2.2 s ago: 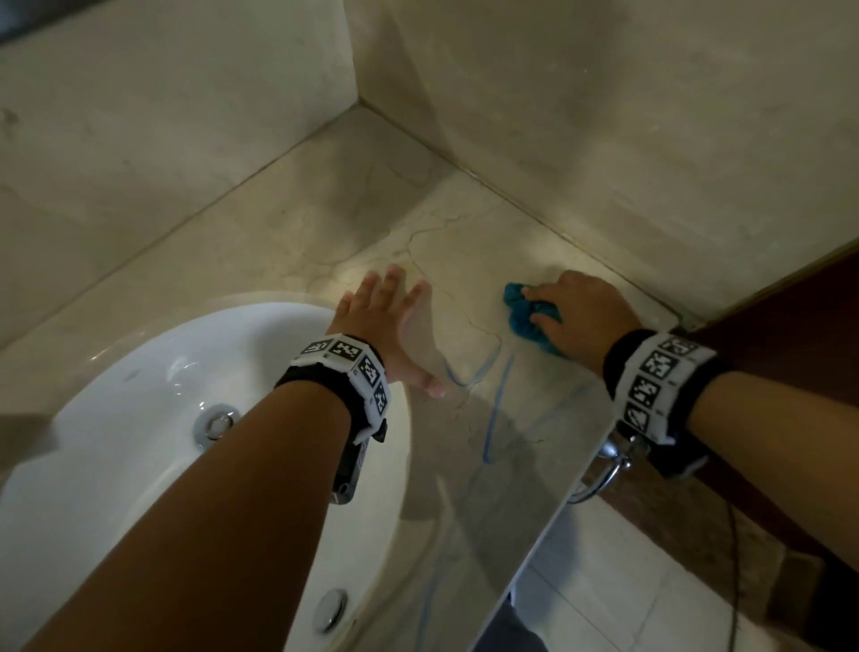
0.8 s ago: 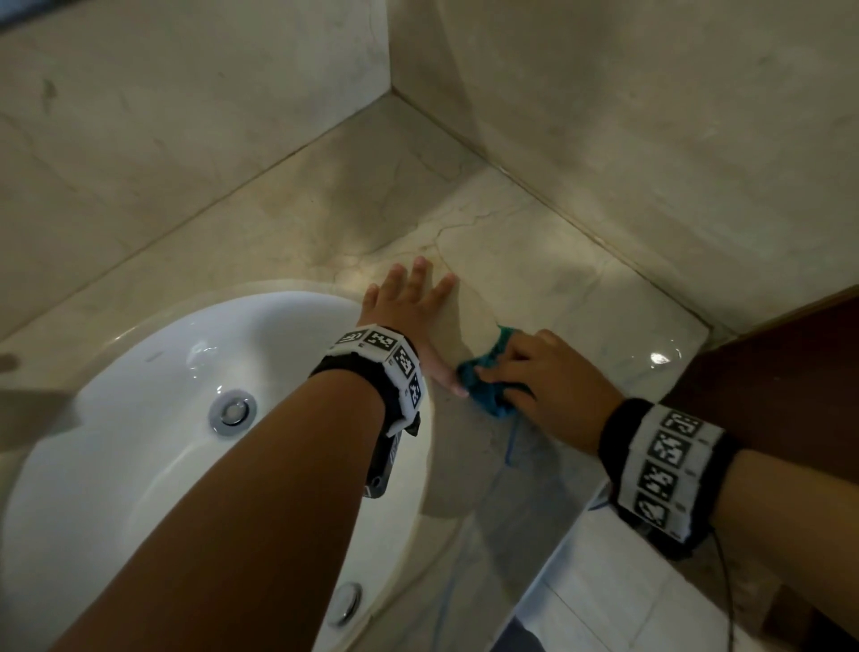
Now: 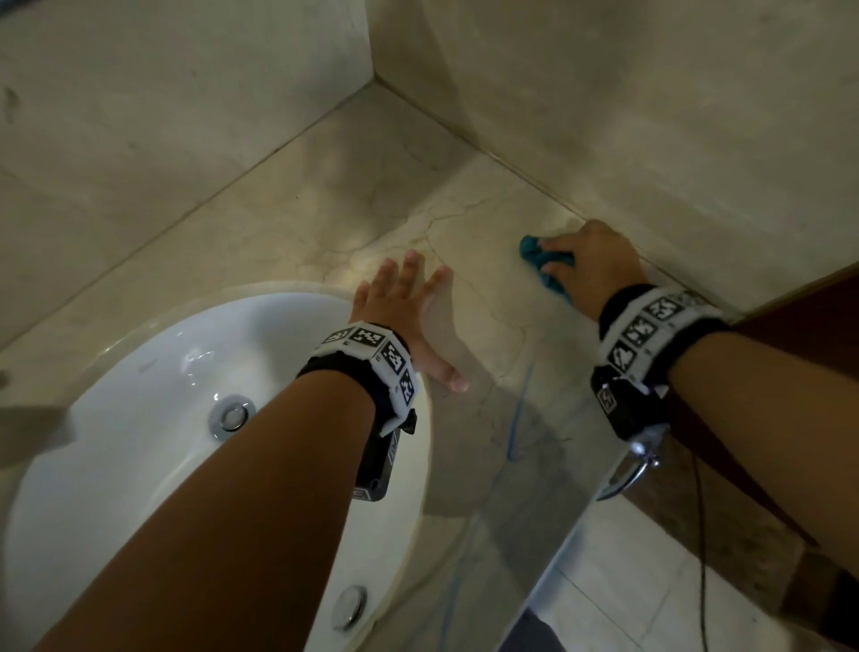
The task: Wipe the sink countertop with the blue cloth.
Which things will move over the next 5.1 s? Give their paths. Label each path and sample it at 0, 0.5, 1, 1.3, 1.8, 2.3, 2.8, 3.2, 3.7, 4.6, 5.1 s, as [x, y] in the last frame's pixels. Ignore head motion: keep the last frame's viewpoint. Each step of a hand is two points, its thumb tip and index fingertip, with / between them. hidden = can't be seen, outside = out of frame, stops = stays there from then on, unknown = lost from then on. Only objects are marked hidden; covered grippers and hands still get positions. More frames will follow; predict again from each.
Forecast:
blue cloth: [545, 262] [547, 268] [537, 316] [552, 305] [555, 303] [568, 279] [581, 286] [535, 358] [517, 359] [574, 290] [565, 304]
left hand: [461, 387]/[446, 265] [458, 384]/[447, 261] [476, 367]/[449, 255] [496, 370]/[487, 270] [495, 368]/[488, 264] [495, 369]/[488, 266] [492, 368]/[482, 266] [478, 422]/[481, 290] stops
right hand: [543, 263]/[541, 243] [552, 267]/[549, 250] [551, 315]/[532, 294] [568, 307]/[546, 283] [569, 303]/[547, 280] [580, 283]/[563, 260] [596, 290]/[579, 266] [548, 351]/[529, 328] [535, 353]/[507, 331] [573, 298]/[573, 277] [580, 324]/[560, 294]

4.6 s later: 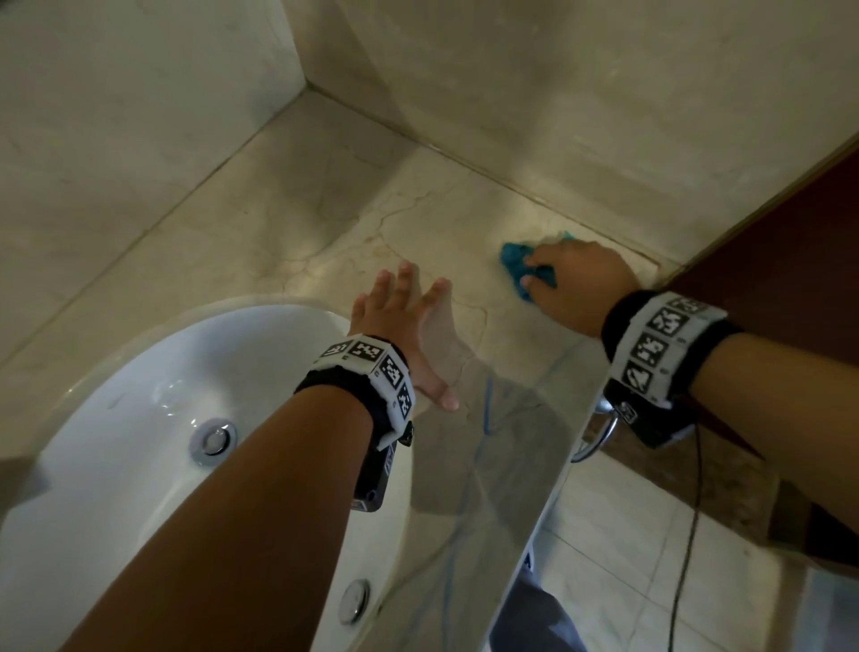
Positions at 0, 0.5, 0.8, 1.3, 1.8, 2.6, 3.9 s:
blue cloth: [526, 266] [521, 281] [524, 241] [561, 266] [588, 267] [556, 338] [579, 290]
left hand: [454, 404]/[443, 277] [453, 405]/[443, 276] [453, 404]/[442, 277] [454, 405]/[443, 276] [452, 403]/[442, 277] [471, 438]/[448, 334] [477, 449]/[457, 313]
right hand: [526, 273]/[524, 254] [537, 297]/[515, 272] [532, 240]/[529, 228] [560, 272]/[559, 257] [603, 274]/[592, 262] [569, 347]/[551, 330] [592, 299]/[574, 283]

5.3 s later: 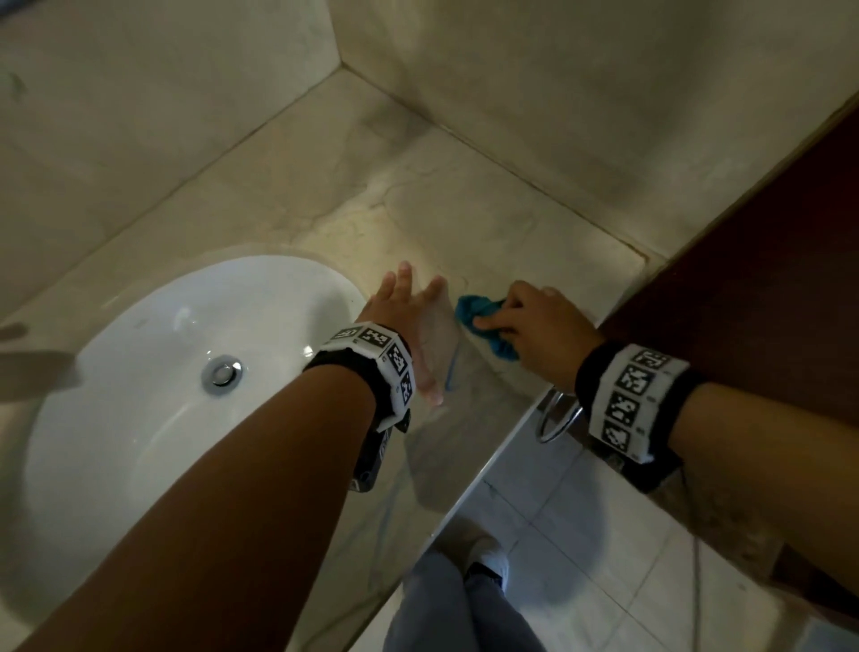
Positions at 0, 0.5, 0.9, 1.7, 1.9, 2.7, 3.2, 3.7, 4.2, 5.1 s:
blue cloth: [483, 324] [483, 316] [492, 277] [465, 349] [473, 313] [435, 371] [447, 331] [451, 326] [437, 345] [490, 339]
left hand: [439, 402]/[438, 274] [439, 402]/[439, 274] [437, 399]/[438, 273] [439, 398]/[411, 295] [442, 435]/[378, 360] [458, 504]/[361, 424] stops
right hand: [490, 329]/[492, 325] [498, 328]/[477, 307] [503, 284]/[494, 268] [479, 353]/[457, 345] [485, 327]/[473, 310] [458, 376]/[429, 356] [465, 337]/[443, 317] [460, 330]/[451, 311] [451, 341]/[433, 326] [505, 342]/[483, 325]

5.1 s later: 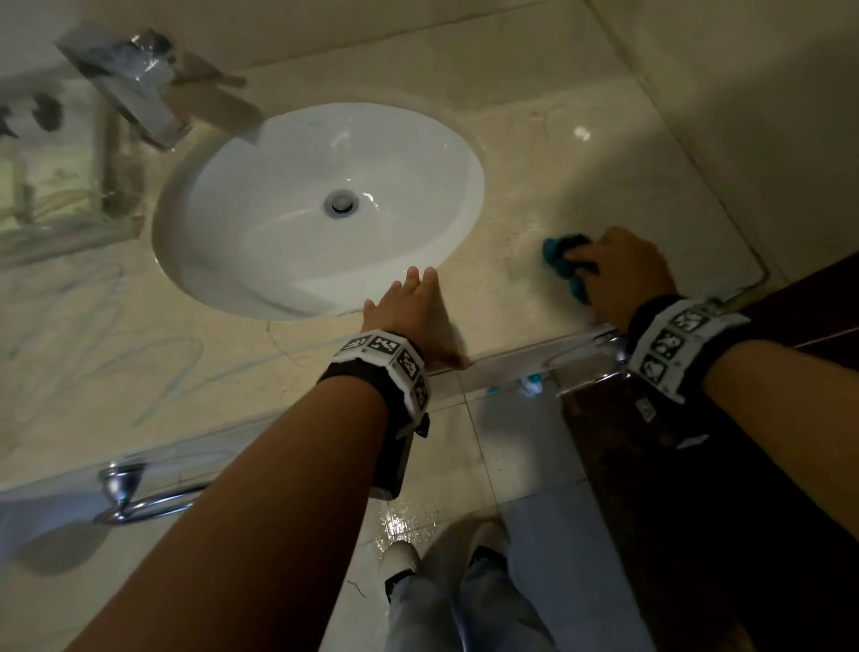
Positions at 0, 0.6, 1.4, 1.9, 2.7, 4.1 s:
blue cloth: [569, 262] [568, 214] [529, 288] [558, 259] [419, 323] [306, 351]
left hand: [469, 364]/[429, 265] [470, 365]/[429, 265] [472, 364]/[431, 265] [469, 364]/[427, 266] [311, 397]/[277, 326] [314, 399]/[280, 318]
right hand: [580, 269]/[569, 249] [572, 213]/[583, 199] [541, 297]/[524, 271] [568, 268]/[569, 249] [432, 326]/[426, 312] [310, 373]/[307, 342]

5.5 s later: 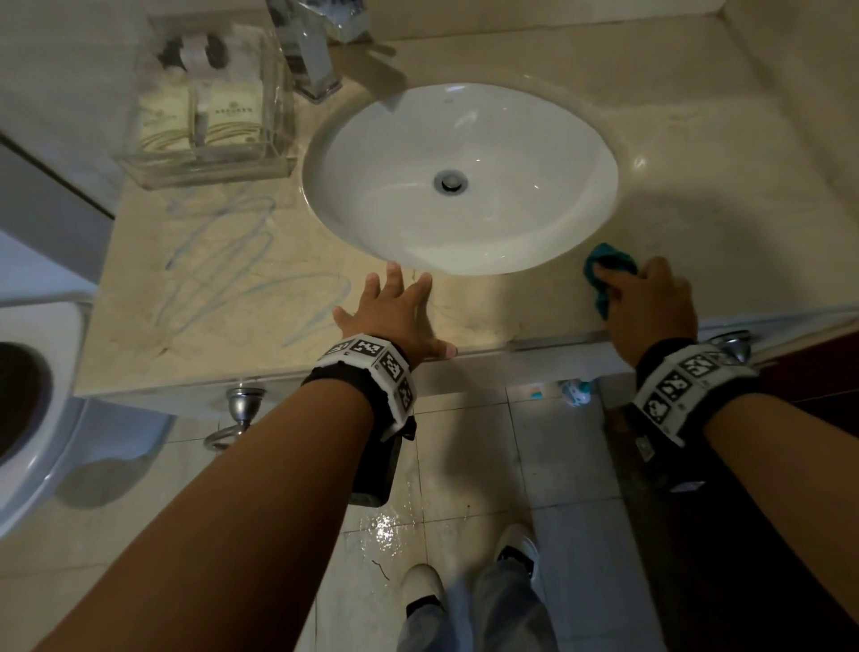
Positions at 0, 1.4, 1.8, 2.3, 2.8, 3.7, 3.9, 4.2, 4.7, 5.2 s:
blue cloth: [607, 273] outside outside outside outside outside [327, 14] [334, 168] [393, 303] [401, 320]
left hand: [454, 349]/[426, 270] outside outside outside outside outside outside [282, 62]/[261, 23] [333, 286]/[338, 267] [446, 353]/[450, 315]
right hand: [610, 287]/[608, 264] outside outside outside outside outside [440, 76]/outside [404, 125]/[414, 101] [438, 269]/[434, 259] [479, 334]/[498, 281]

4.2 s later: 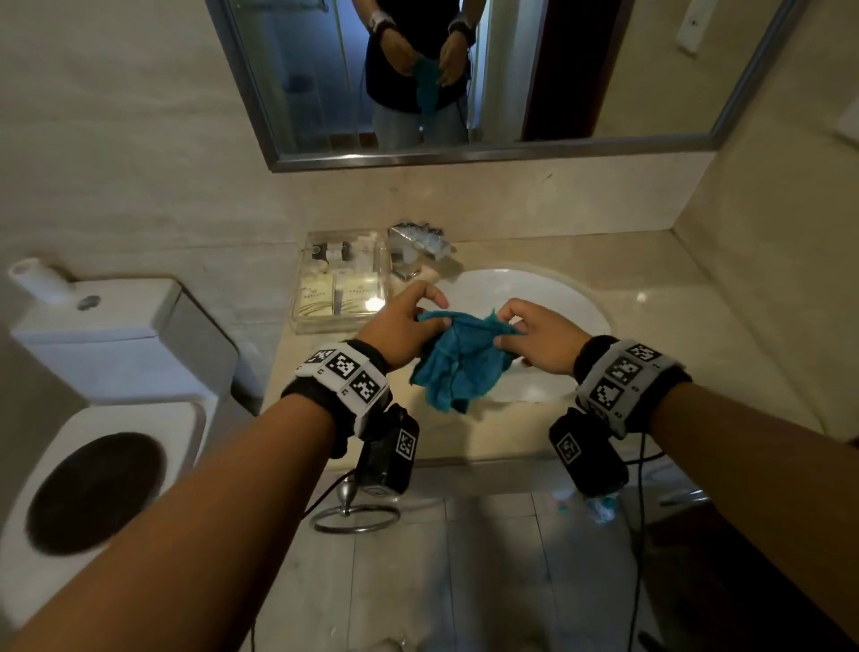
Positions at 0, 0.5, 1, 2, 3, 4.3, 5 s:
blue cloth: [462, 359] [468, 420] [466, 431] [462, 411] [411, 412] [400, 422] [405, 432]
left hand: [446, 318]/[445, 310] [432, 408]/[438, 397] [498, 456]/[498, 429] [488, 437]/[495, 407] [424, 424]/[427, 393] [416, 434]/[421, 409] [421, 436]/[430, 424]
right hand: [492, 338]/[499, 332] [495, 399]/[493, 393] [520, 444]/[531, 406] [509, 430]/[522, 393] [471, 433]/[482, 401] stops

